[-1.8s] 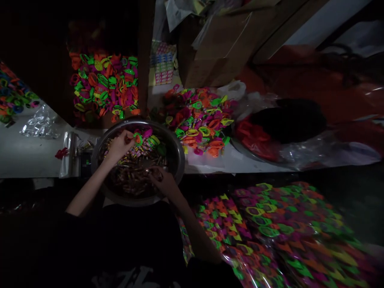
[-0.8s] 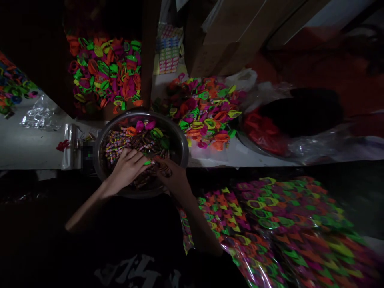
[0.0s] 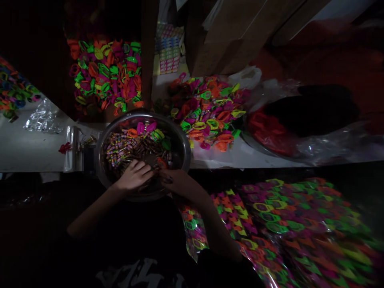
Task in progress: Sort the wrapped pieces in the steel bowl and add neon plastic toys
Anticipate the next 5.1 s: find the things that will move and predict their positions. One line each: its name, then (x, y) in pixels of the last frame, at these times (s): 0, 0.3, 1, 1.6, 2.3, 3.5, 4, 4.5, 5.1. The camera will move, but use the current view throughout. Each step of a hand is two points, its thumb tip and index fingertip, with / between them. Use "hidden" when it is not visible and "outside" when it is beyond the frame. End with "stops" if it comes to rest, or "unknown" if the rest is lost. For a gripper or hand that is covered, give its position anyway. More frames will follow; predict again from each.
orange plastic toy: (132, 132) (132, 132) (132, 132) (132, 132) (147, 167) (140, 177) (147, 177) hidden hidden
handful of striped wrapped pieces: (166, 179) (168, 183) (207, 158) (183, 162) (166, 173) (156, 181) (170, 180) (216, 163) (179, 173)
left hand: (148, 175)/(154, 172) (153, 184)/(158, 176) (90, 166)/(91, 163) (124, 140)/(125, 134) (152, 170)/(147, 167) (142, 177)/(139, 176) (150, 177)/(154, 166) (162, 171)/(166, 167) (163, 171)/(162, 165)
right hand: (162, 182)/(158, 181) (166, 186)/(163, 188) (194, 153)/(196, 151) (172, 160)/(175, 158) (155, 174)/(155, 168) (151, 183)/(142, 179) (163, 184)/(155, 183) (205, 154)/(202, 153) (169, 172)/(166, 166)

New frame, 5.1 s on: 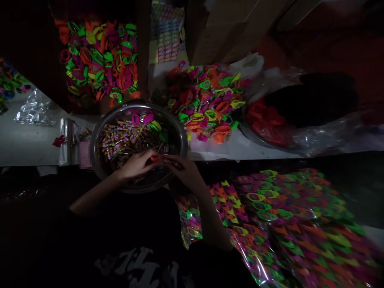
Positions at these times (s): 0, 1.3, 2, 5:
orange plastic toy: (155, 158) (147, 167) hidden hidden
handful of striped wrapped pieces: (175, 165) (165, 170) (163, 170) hidden
left hand: (160, 164)/(158, 157) (149, 168)/(147, 163) (151, 167)/(148, 166) (76, 147)/(72, 139)
right hand: (165, 164)/(162, 159) (157, 171)/(153, 167) (154, 169)/(152, 166) (162, 148)/(162, 146)

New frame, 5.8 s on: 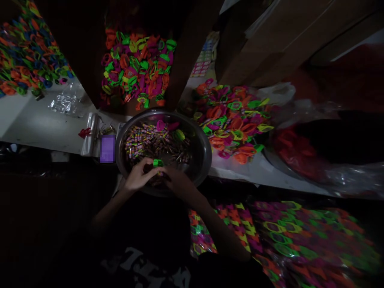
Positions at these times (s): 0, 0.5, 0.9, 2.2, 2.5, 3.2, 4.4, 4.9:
green plastic toy: (157, 162) (147, 166) (150, 169) (155, 179) (234, 109) hidden hidden hidden
left hand: (158, 167)/(156, 165) (152, 167)/(149, 167) (156, 171)/(152, 170) (156, 182)/(156, 174) (107, 158)/(106, 150) (135, 161)/(137, 156) (165, 190)/(164, 188) (165, 189)/(164, 189)
right hand: (160, 177)/(154, 174) (161, 172)/(158, 166) (159, 171)/(155, 166) (166, 182)/(161, 181) (234, 144)/(241, 134) (159, 148)/(152, 146) (163, 150)/(160, 148) (160, 159)/(159, 157)

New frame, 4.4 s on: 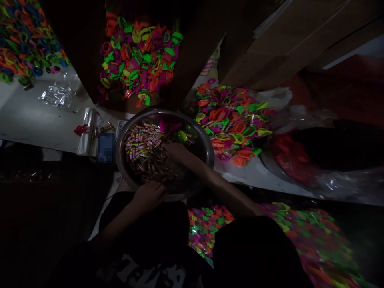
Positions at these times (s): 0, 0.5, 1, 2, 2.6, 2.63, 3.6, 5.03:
left hand: (166, 194)/(165, 191) (166, 193)/(165, 192) (168, 194)/(168, 192) (110, 144)/(100, 136) (146, 166)/(149, 155) (150, 168)/(152, 158) (165, 182)/(166, 177) (166, 181)/(166, 176)
right hand: (164, 151)/(161, 149) (160, 159)/(159, 157) (155, 144)/(150, 141) (154, 144)/(148, 143) (159, 158)/(155, 158) (158, 159)/(154, 159) (148, 135)/(139, 129) (142, 135)/(135, 134)

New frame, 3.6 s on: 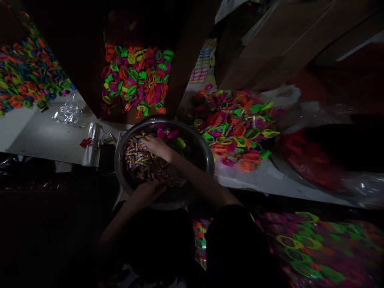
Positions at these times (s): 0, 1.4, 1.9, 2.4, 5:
handful of striped wrapped pieces: (144, 142) (140, 145) (152, 143) (160, 161) (163, 168)
left hand: (164, 190)/(166, 185) (165, 189)/(166, 184) (162, 187)/(164, 182) (155, 172)/(147, 158) (158, 133)/(155, 133)
right hand: (147, 144)/(139, 139) (143, 145)/(136, 143) (146, 145)/(143, 139) (152, 164)/(147, 160) (159, 175)/(158, 169)

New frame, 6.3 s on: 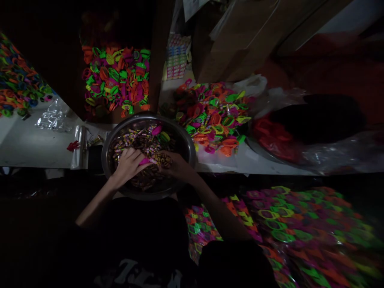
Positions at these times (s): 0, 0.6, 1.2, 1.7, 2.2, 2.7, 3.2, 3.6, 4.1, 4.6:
magenta plastic toy: (145, 162) (151, 166) (144, 162) (146, 166) (149, 169) (149, 171) (157, 171) hidden hidden hidden
magenta plastic toy: (157, 130) (157, 130) (157, 130) (157, 130) (157, 130) (157, 130) (157, 130) (156, 129) (154, 143) (149, 159)
handful of striped wrapped pieces: (164, 161) (159, 162) (158, 164) (157, 169) (158, 173) (159, 174) (172, 170) (201, 141) (177, 148) (171, 163)
left hand: (150, 164)/(144, 161) (142, 165)/(144, 163) (146, 163)/(143, 160) (148, 167)/(146, 165) (148, 169)/(150, 169) (149, 169)/(150, 170) (152, 164)/(155, 155) (153, 132)/(153, 129) (159, 145)/(153, 144) (157, 163)/(148, 158)
right hand: (158, 168)/(154, 158) (156, 172)/(151, 164) (156, 171)/(152, 161) (161, 174)/(152, 169) (163, 176)/(156, 175) (165, 176)/(157, 176) (172, 172)/(167, 169) (191, 140)/(194, 134) (173, 153)/(170, 144) (167, 167)/(159, 155)

